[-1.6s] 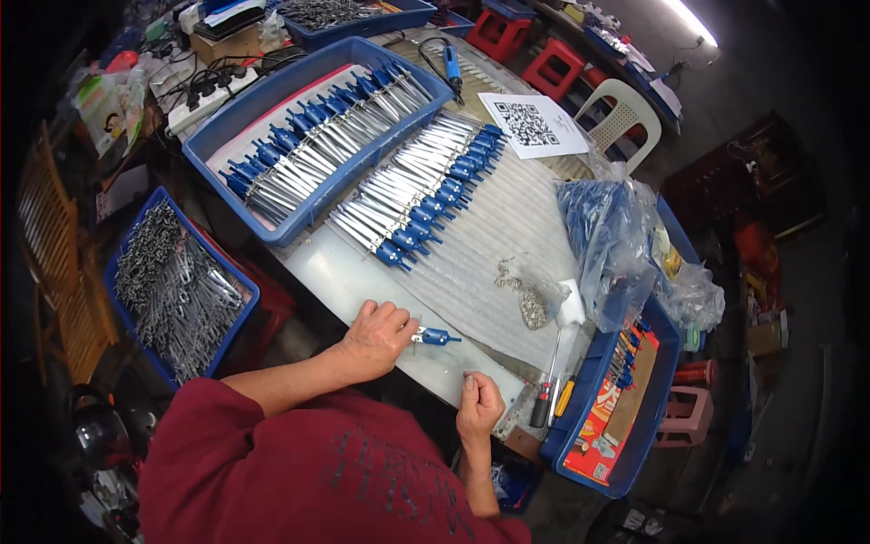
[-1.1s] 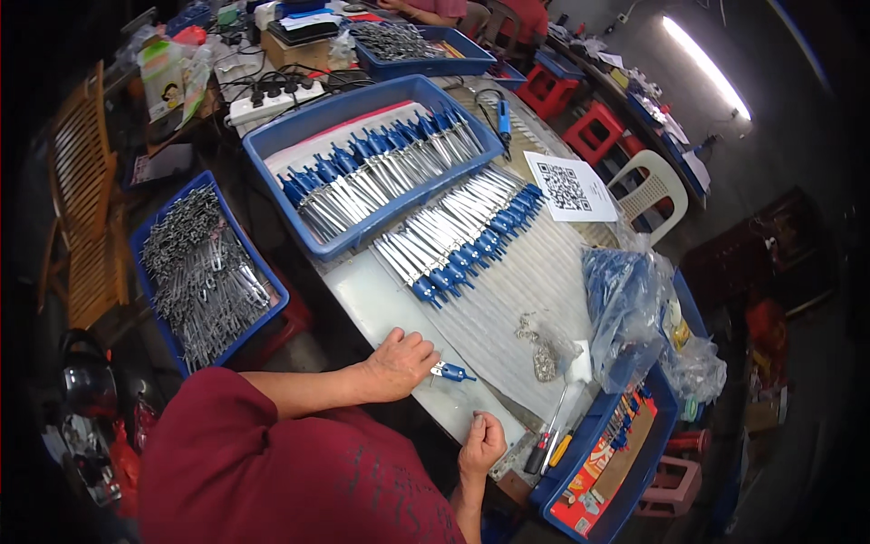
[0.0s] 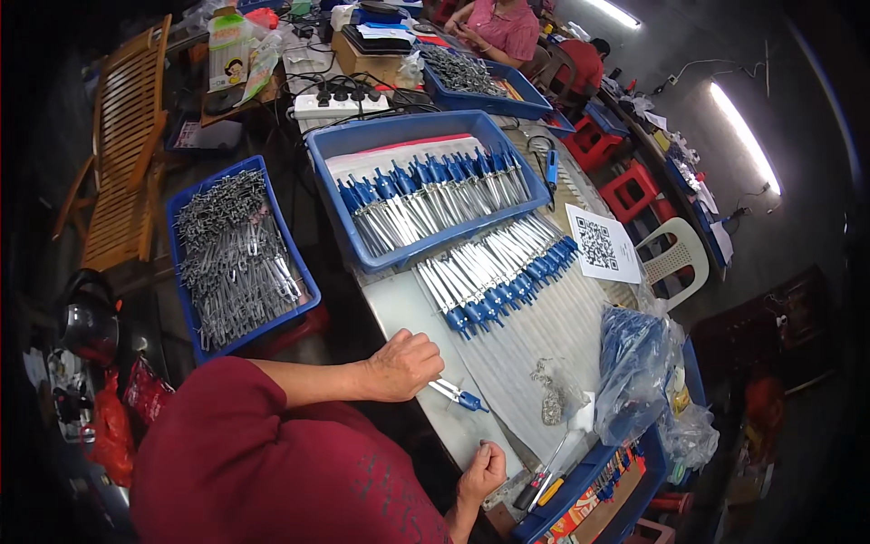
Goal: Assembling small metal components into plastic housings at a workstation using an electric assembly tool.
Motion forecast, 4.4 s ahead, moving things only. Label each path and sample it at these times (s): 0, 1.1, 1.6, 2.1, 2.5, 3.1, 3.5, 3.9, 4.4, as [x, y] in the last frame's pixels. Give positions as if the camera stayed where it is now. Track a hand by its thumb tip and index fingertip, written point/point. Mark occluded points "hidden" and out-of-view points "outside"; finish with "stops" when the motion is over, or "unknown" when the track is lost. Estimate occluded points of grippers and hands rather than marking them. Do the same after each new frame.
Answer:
blue electric screwdriver: hidden hidden [365, 118] [365, 118] [370, 120] [371, 118] [367, 91] [341, 82] [289, 141]
left hand: [432, 378]/[429, 372] [376, 335]/[375, 322] [329, 114]/[329, 109] [356, 134]/[358, 131] [355, 135]/[359, 134] [354, 139]/[357, 128] [343, 123]/[342, 115] [317, 128]/[324, 119] [276, 195]/[290, 173]

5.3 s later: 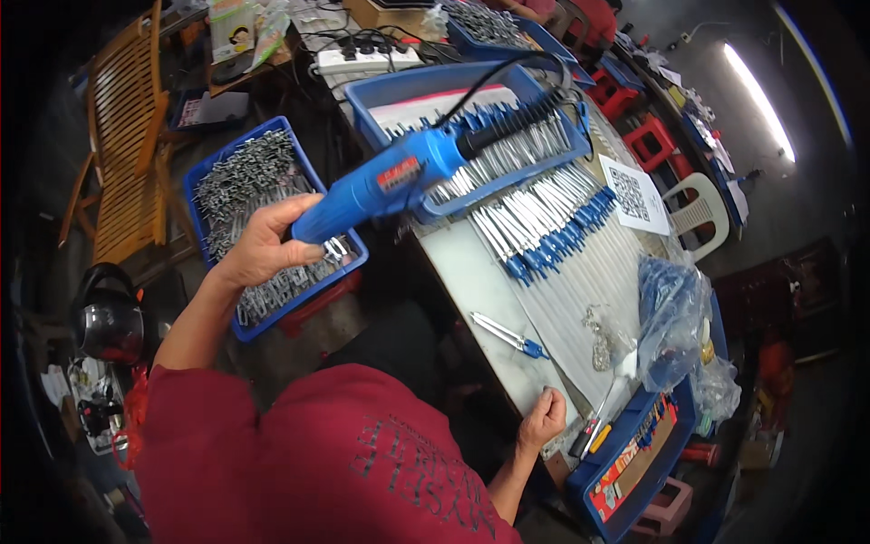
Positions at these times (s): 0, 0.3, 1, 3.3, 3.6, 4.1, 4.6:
blue electric screwdriver: [364, 193] [446, 338] [520, 457] [577, 471] [588, 465] [601, 454] [601, 446]
metal compass with blue head: [513, 339] [513, 339] [513, 339] [513, 339] [513, 339] [512, 338] [489, 367]
left hand: [320, 256]/[333, 203] [382, 351]/[406, 320] [460, 433]/[484, 419] [512, 451]/[536, 430] [514, 383]/[530, 367] [498, 341]/[504, 330] [472, 375]/[477, 361]
right hand: [548, 392]/[546, 389] [518, 400]/[521, 396] [498, 466]/[532, 432] [575, 470]/[604, 451] [587, 460]/[610, 443] [606, 447]/[625, 437] [608, 439]/[626, 428]

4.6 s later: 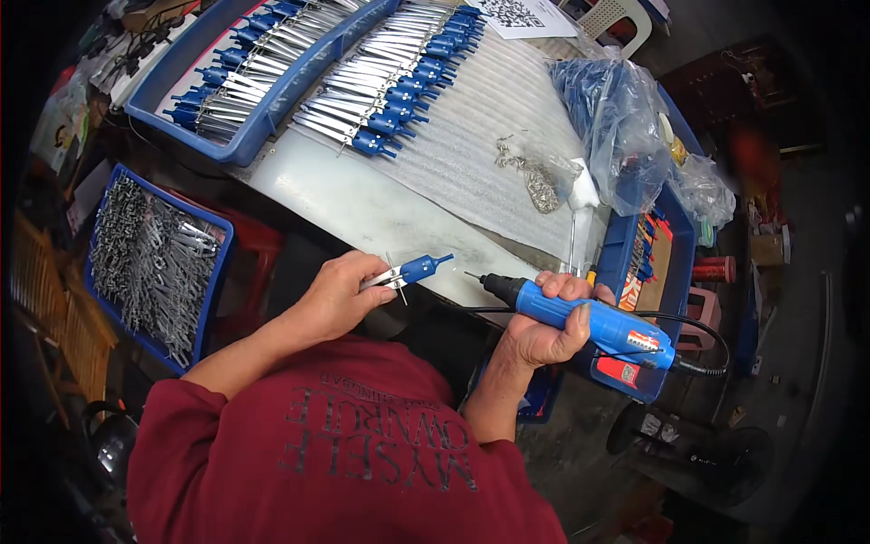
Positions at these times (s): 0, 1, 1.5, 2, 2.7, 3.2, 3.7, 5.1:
blue electric screwdriver: [582, 320] [550, 288] [539, 276] [534, 270] [520, 246] [531, 251] [524, 251] [583, 294]
metal compass with blue head: [394, 277] [400, 285] [402, 285] [403, 284] [405, 285] [404, 282] [403, 283] [290, 195]
left hand: [385, 293]/[383, 274] [402, 294]/[401, 303] [405, 295]/[404, 304] [405, 296]/[404, 305] [408, 296]/[405, 307] [408, 293]/[407, 303] [408, 294]/[406, 304] [289, 210]/[292, 210]
right hand: [583, 313]/[605, 287] [528, 288]/[565, 236] [510, 279]/[549, 223] [500, 272]/[542, 216] [463, 232]/[509, 201] [479, 235]/[522, 198] [471, 235]/[515, 194] [566, 280]/[599, 247]

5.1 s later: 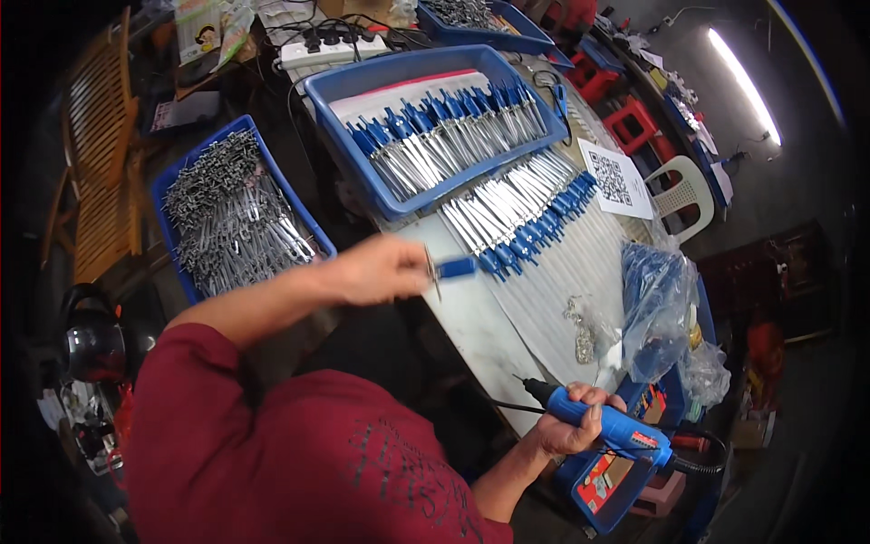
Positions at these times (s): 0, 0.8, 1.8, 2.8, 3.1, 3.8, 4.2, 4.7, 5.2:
blue electric screwdriver: [600, 423] [595, 418] [597, 406] [600, 406] [599, 409] [598, 409] [597, 413] [597, 416] [590, 409]
metal compass with blue head: [430, 272] [480, 95] [525, 111] hidden hidden hidden hidden hidden hidden
metal compass with blue head: hidden hidden hidden hidden hidden [481, 241] [495, 247] [454, 366] [455, 367]
left hand: [427, 284]/[424, 283] [492, 94]/[487, 88] [527, 86]/[526, 89] [508, 227]/[508, 220] [482, 239]/[485, 231] [469, 244]/[480, 233] [488, 253]/[489, 244] [453, 375]/[447, 382] [458, 376]/[452, 382]
right hand: [593, 411]/[620, 395] [585, 403]/[614, 391] [585, 397]/[607, 384] [587, 401]/[612, 382] [587, 404]/[612, 386] [585, 402]/[610, 385] [585, 406]/[610, 388] [585, 408]/[615, 388] [574, 401]/[606, 378]

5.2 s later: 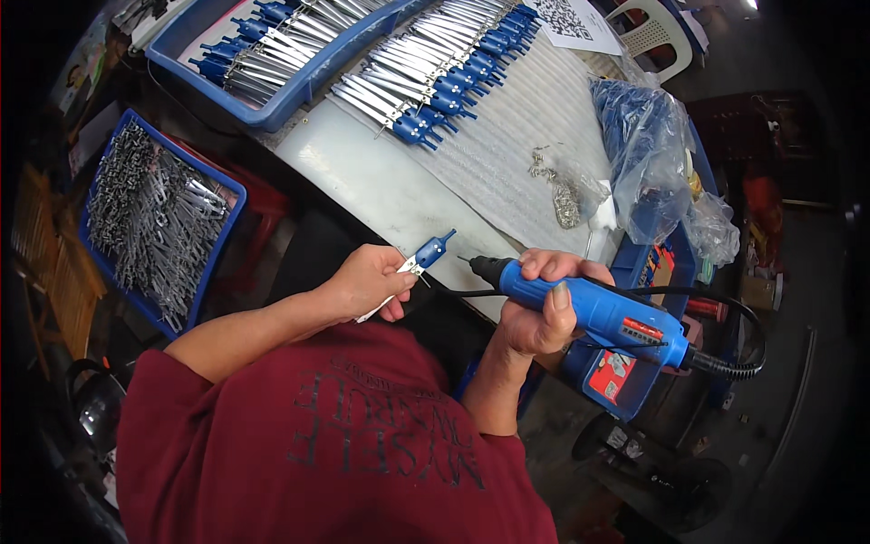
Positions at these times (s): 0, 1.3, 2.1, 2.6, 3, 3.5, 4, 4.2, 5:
blue electric screwdriver: [582, 306] [554, 272] [554, 259] [550, 256] [536, 247] [561, 255] [594, 297] [597, 295] [596, 275]
metal compass with blue head: [409, 269] [413, 268] [415, 269] [414, 269] [412, 268] [414, 268] [358, 52] outside outside
left hand: [415, 279]/[411, 287] [415, 279]/[412, 290] [417, 279]/[415, 291] [418, 278]/[414, 290] [418, 277]/[413, 290] [419, 277]/[416, 286] [378, 52]/[370, 76] outside outside
right hand: [558, 298]/[598, 260] [511, 259]/[560, 220] [498, 235]/[548, 201] [501, 233]/[548, 203] [473, 215]/[527, 191] [507, 229]/[558, 201] [572, 279]/[608, 258] [573, 279]/[610, 256] [574, 265]/[601, 244]

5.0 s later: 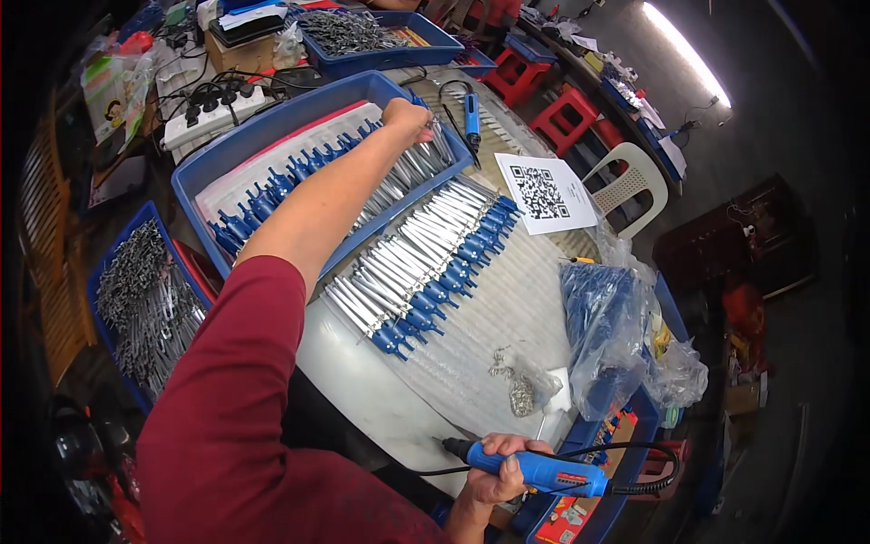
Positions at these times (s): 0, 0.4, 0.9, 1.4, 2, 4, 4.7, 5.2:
blue electric screwdriver: [530, 468] [529, 466] [528, 470] [530, 479] [526, 489] [487, 484] [483, 480] [474, 467]
metal compass with blue head: hidden hidden hidden hidden [392, 306] [380, 441] stops
left hand: [431, 115]/[426, 121] [414, 114]/[413, 121] [416, 114]/[401, 110] [423, 276]/[422, 266] [390, 314]/[395, 296] [382, 449]/[380, 454] stops
right hand: [511, 462]/[539, 442] [510, 460]/[536, 440] [508, 464]/[536, 443] [510, 475]/[543, 452] [505, 484]/[541, 460] [456, 472]/[501, 450] [451, 468]/[494, 442] [428, 443]/[469, 434]

